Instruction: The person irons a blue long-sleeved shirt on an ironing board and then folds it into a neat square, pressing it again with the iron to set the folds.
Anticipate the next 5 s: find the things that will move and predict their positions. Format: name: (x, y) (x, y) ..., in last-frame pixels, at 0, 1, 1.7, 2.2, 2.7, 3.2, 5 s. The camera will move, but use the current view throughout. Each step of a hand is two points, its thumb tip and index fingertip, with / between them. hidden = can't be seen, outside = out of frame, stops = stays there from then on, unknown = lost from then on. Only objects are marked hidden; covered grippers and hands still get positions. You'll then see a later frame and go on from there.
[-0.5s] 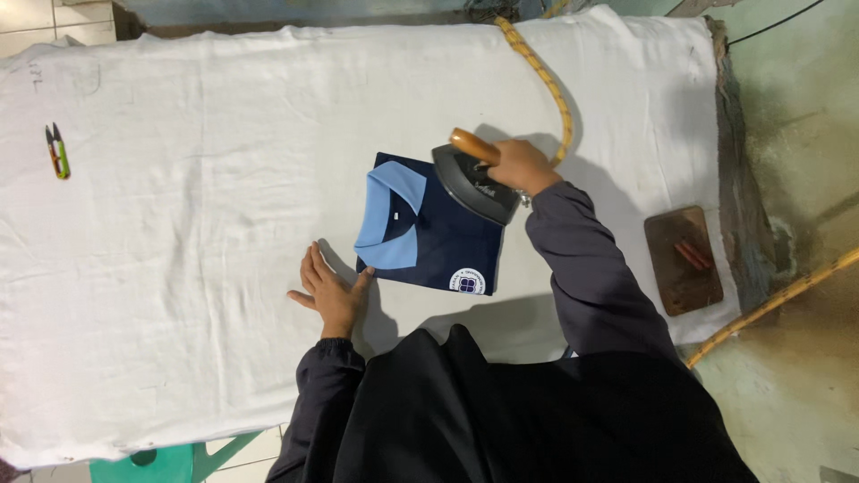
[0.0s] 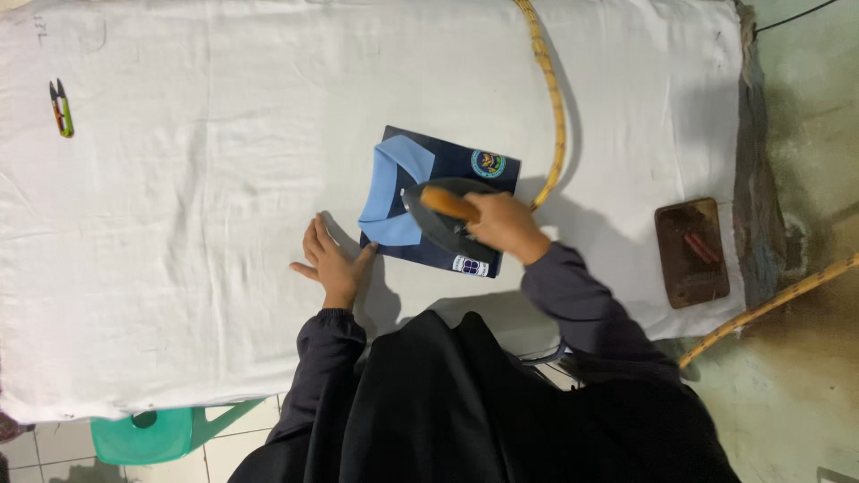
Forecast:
dark iron with wooden handle: (454, 215) (468, 253) (602, 248) (702, 250) (664, 282) stops
folded navy shirt with light blue collar: (436, 201) (436, 201) (436, 201) (436, 201) (429, 201) (382, 241) hidden
left hand: (372, 249)/(317, 217) (380, 255)/(377, 231) (347, 261)/(338, 244) (362, 252)/(339, 237) (367, 236)/(355, 236) (332, 296)/(318, 279) (320, 402)/(306, 443)
right hand: (470, 227)/(466, 205) (474, 273)/(470, 250) (603, 253)/(636, 219) (701, 239)/(786, 228) (427, 138)/(427, 111) (376, 201)/(375, 162) (430, 399)/(426, 386)

